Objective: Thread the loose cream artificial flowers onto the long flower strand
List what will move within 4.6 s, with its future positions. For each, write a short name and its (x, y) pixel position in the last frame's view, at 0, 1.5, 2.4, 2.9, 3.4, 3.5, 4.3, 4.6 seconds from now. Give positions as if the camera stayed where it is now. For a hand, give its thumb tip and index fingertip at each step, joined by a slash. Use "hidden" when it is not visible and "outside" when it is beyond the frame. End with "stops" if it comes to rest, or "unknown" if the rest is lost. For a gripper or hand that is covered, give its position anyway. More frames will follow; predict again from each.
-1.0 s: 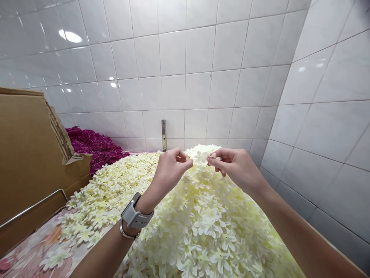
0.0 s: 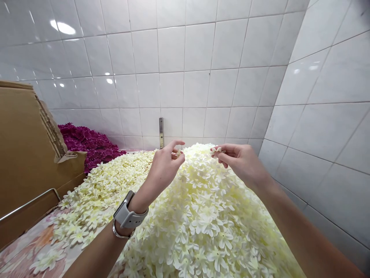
small cream artificial flower: (216, 151) (215, 139) (202, 133) (208, 142) (212, 145) (216, 144) (217, 141) (211, 141)
small cream artificial flower: (178, 153) (175, 150) (158, 144) hidden hidden hidden hidden hidden
left hand: (184, 154)/(187, 146) (183, 152)/(186, 149) (161, 147)/(169, 142) (189, 145)/(197, 148) (214, 144)/(208, 146) (217, 145)/(211, 146) (215, 143)/(214, 145) (200, 133)/(196, 126)
right hand: (211, 154)/(215, 159) (199, 147)/(210, 145) (196, 142)/(207, 143) (200, 148)/(209, 149) (207, 147)/(211, 153) (208, 148)/(214, 154) (207, 145)/(214, 150) (210, 142)/(213, 143)

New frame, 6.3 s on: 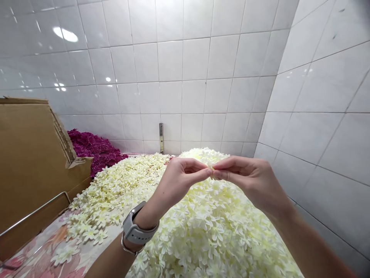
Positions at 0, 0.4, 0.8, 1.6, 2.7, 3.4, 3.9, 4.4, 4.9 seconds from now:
small cream artificial flower: (212, 170) (210, 168) (210, 172) (214, 162) hidden hidden hidden hidden hidden
left hand: (215, 172)/(214, 176) (212, 168)/(214, 172) (214, 173)/(211, 177) (204, 164)/(202, 169) (202, 165)/(202, 167) (203, 166)/(202, 168) (207, 170)/(200, 174) (209, 171)/(200, 173) (171, 160)/(172, 153)
right hand: (212, 172)/(212, 171) (209, 167)/(209, 168) (209, 172)/(212, 175) (212, 163)/(217, 169) (208, 167)/(205, 160) (208, 164)/(215, 173) (205, 172)/(203, 174) (212, 165)/(213, 171) (198, 182)/(197, 184)

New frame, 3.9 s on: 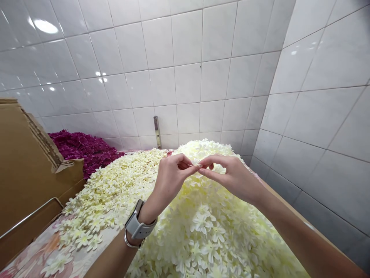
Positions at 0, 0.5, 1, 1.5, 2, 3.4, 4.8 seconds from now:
small cream artificial flower: (197, 165) (200, 163) (199, 163) (198, 163) (196, 163) (233, 144) (204, 167)
left hand: (202, 166)/(195, 172) (205, 168)/(194, 170) (164, 157)/(165, 149) (169, 153)/(172, 154) (201, 166)/(203, 174) (197, 164)/(196, 168) (203, 168)/(203, 170)
right hand: (200, 169)/(198, 172) (208, 160)/(209, 168) (192, 181)/(191, 183) (186, 202)/(189, 210) (206, 168)/(202, 172) (236, 146)/(237, 149) (210, 165)/(205, 173)

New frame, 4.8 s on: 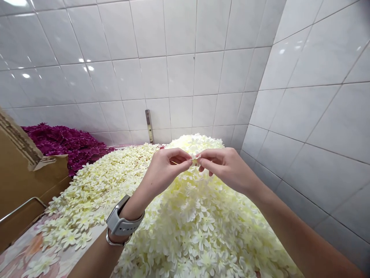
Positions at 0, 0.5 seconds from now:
small cream artificial flower: (195, 161) (202, 157)
left hand: (194, 161)/(194, 163) (205, 164)/(201, 157)
right hand: (201, 158)/(196, 166) (203, 159)/(209, 164)

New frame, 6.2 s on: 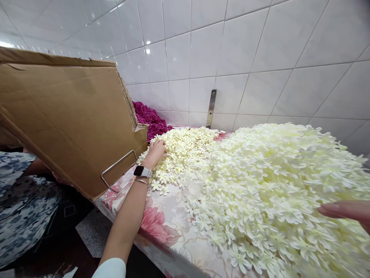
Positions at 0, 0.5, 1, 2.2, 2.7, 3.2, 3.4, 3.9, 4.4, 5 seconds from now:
small cream artificial flower: hidden hidden (195, 140) hidden (311, 147) (308, 152) (310, 155) (324, 148) (334, 149) (345, 151)
left hand: (170, 152)/(170, 147) (171, 153)/(170, 147) (195, 142)/(200, 139) (273, 140)/(270, 127) (321, 154)/(319, 161) (313, 151)/(314, 160) (317, 155)/(316, 163) (317, 152)/(319, 162) (321, 153)/(321, 162) (343, 153)/(340, 165)

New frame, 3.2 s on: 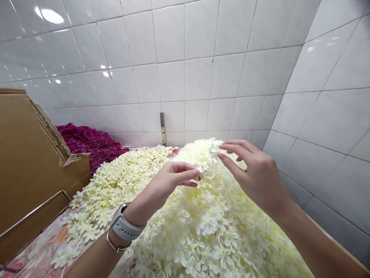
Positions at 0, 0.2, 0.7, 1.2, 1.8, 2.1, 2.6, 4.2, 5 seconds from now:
small cream artificial flower: (201, 174) (202, 176) (204, 170) (206, 172) (208, 174) (210, 176) (208, 177) hidden hidden
left hand: (202, 172)/(204, 179) (205, 175)/(205, 182) (202, 174)/(205, 181) (201, 176)/(204, 182) (209, 175)/(209, 184) (211, 179)/(214, 186) (163, 168)/(163, 158) (139, 231)/(142, 206) (126, 199)/(128, 205)
right hand: (221, 156)/(218, 156) (207, 169)/(207, 167) (204, 175)/(203, 175) (206, 175)/(209, 182) (208, 177)/(211, 181) (215, 174)/(216, 180) (206, 183)/(211, 182) (126, 223)/(134, 221) (130, 198)/(132, 194)

